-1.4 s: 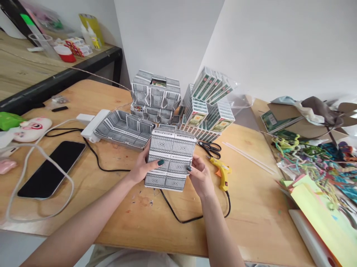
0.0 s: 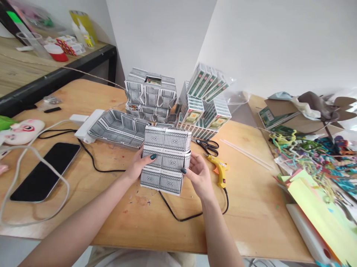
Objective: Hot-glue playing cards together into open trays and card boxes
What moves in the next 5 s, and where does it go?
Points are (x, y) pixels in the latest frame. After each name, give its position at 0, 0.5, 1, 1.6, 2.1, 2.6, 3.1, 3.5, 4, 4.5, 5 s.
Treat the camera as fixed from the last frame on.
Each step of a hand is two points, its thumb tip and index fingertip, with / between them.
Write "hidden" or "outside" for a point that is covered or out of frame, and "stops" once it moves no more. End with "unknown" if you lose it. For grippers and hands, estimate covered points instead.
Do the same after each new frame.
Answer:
gray patterned playing-card tray: (166, 159) (166, 158) (169, 150) (165, 150) (179, 156) (174, 152) (170, 153) (173, 154) stops
yellow hot glue gun: (220, 168) (220, 168) (220, 168) (220, 168) (220, 168) (220, 169) (221, 162) (208, 156) (208, 161) (209, 160) (211, 161)
left hand: (155, 156)/(158, 143) (154, 155)/(158, 146) (163, 165)/(163, 146) (152, 159)/(140, 134) (162, 178)/(163, 148) (161, 164)/(153, 141) (156, 155)/(149, 140) (160, 162)/(153, 143) (162, 164)/(155, 145) stops
right hand: (184, 171)/(187, 155) (183, 169)/(188, 154) (184, 174)/(199, 151) (180, 179)/(189, 154) (207, 157)/(214, 143) (219, 165)/(223, 173) (217, 164)/(220, 165) (201, 161)/(207, 161) (199, 162)/(209, 160) (205, 163)/(209, 155) (201, 160)/(211, 156)

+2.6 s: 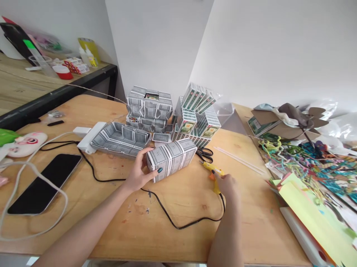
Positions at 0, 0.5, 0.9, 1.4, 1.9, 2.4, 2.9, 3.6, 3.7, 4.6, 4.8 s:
gray patterned playing-card tray: (171, 159) (168, 160) (171, 161) (171, 162) (172, 163) (172, 163) (172, 162) (171, 162) (171, 162) (167, 152) (167, 161)
yellow hot glue gun: (215, 175) (215, 168) (202, 162) (203, 167) (204, 165) (205, 167) (204, 166) (206, 165) (206, 165) (215, 160) (199, 163)
left hand: (159, 171)/(152, 150) (155, 163)/(148, 149) (159, 169)/(152, 152) (160, 171)/(153, 153) (160, 171)/(153, 153) (161, 172)/(154, 154) (160, 171)/(153, 154) (161, 171)/(153, 154) (161, 171)/(153, 153) (155, 172)/(155, 155) (159, 184)/(165, 174)
right hand: (214, 171)/(218, 179) (212, 170)/(215, 171) (196, 167)/(202, 167) (195, 169)/(203, 166) (200, 169)/(203, 161) (197, 166)/(205, 162) (202, 168)/(203, 160) (204, 167)/(205, 160) (199, 165)/(205, 161) (210, 162)/(209, 161) (197, 167)/(194, 166)

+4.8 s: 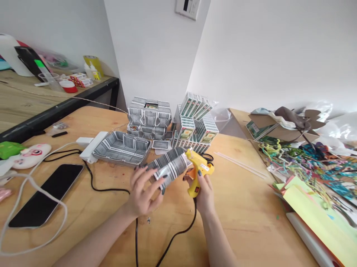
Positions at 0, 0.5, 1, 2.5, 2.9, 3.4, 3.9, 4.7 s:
gray patterned playing-card tray: (168, 167) (169, 181) stops
yellow hot glue gun: (199, 168) (172, 179) (167, 169) (156, 161) (153, 162) (154, 164) (154, 165) (156, 161)
long translucent glue stick: (241, 165) (241, 165) (241, 165) (233, 197) (228, 199) (226, 193) (219, 188) (218, 189)
left hand: (161, 191)/(166, 180) (166, 198)/(170, 185) (163, 184)/(167, 186) (158, 178)/(160, 179) (156, 179)/(157, 181) (157, 179)/(156, 186) (157, 180)/(156, 187) (156, 178)/(160, 177)
right hand: (198, 172)/(195, 171) (172, 194)/(171, 182) (195, 174)/(192, 166) (187, 174)/(182, 176) (182, 174)/(179, 176) (185, 171)/(184, 176) (179, 173)/(181, 179) (179, 170)/(180, 176)

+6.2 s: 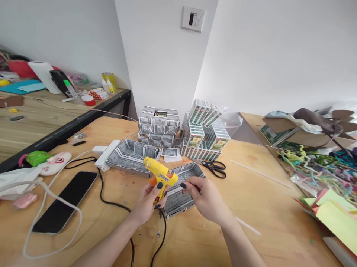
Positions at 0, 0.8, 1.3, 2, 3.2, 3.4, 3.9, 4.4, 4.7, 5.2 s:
gray patterned playing-card tray: (179, 192) (179, 192) (179, 192) (177, 182) (169, 176) stops
yellow hot glue gun: (161, 174) (160, 177) (191, 169) (248, 173) (203, 174) (200, 172) (199, 171) stops
long translucent glue stick: (235, 218) (222, 231) (235, 228) (332, 208) (278, 186) (278, 188) (280, 194) (280, 193) (280, 195) (278, 209)
left hand: (162, 184)/(164, 188) (158, 180)/(163, 185) (162, 194)/(171, 191) (163, 191)/(159, 200) (155, 174)/(156, 161) stops
right hand: (187, 184)/(187, 198) (164, 192)/(161, 185) (189, 171)/(181, 167) (243, 168)/(236, 171) (196, 176)/(196, 182) (195, 174)/(195, 181) (193, 172)/(192, 179) (194, 169)/(194, 179) (194, 169)/(195, 180) (193, 170)/(192, 177)

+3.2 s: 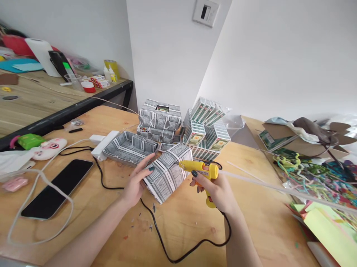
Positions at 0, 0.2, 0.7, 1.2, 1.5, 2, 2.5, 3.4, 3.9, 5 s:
yellow hot glue gun: (202, 173) (200, 171) (199, 170) (199, 168) (199, 167) (198, 167) (189, 173) (188, 174) (199, 175) (217, 194)
long translucent glue stick: (282, 190) (281, 192) (282, 197) (282, 197) (282, 199) (277, 213) (241, 225) (264, 224) (285, 204) (280, 215)
right hand: (194, 174)/(193, 180) (193, 172)/(193, 179) (192, 170)/(190, 177) (193, 167)/(191, 177) (193, 167)/(192, 178) (192, 168)/(189, 175) (183, 177)/(188, 184) (182, 179)/(188, 189) (192, 178)/(192, 187) (215, 194)/(221, 202)

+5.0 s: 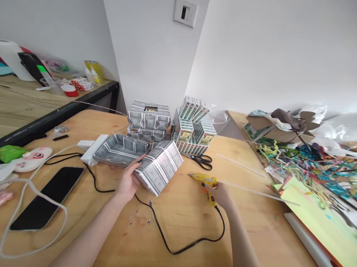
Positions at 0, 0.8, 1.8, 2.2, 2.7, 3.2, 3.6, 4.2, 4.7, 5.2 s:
gray patterned playing-card tray: (160, 168) (168, 168) (168, 176) (169, 177) (169, 176) (172, 180) (172, 181) (174, 180) (170, 184) (167, 189)
long translucent glue stick: (258, 194) (244, 197) stops
left hand: (142, 163)/(145, 155) (145, 166)/(150, 159) (153, 173)/(157, 166) (154, 169)/(159, 166) (154, 170)/(158, 165) (158, 176)/(160, 168) (160, 178)/(160, 170) (160, 178)/(161, 167) (159, 179)/(158, 173) (162, 188)/(161, 177)
right hand: (206, 184)/(212, 190) (178, 177)/(172, 175) (178, 184)/(176, 177) (179, 184)/(177, 175) (179, 184)/(177, 178) (182, 181)/(181, 172) (181, 182)/(180, 175) (183, 184)/(182, 176) (181, 182)/(178, 179) (177, 184)/(175, 181)

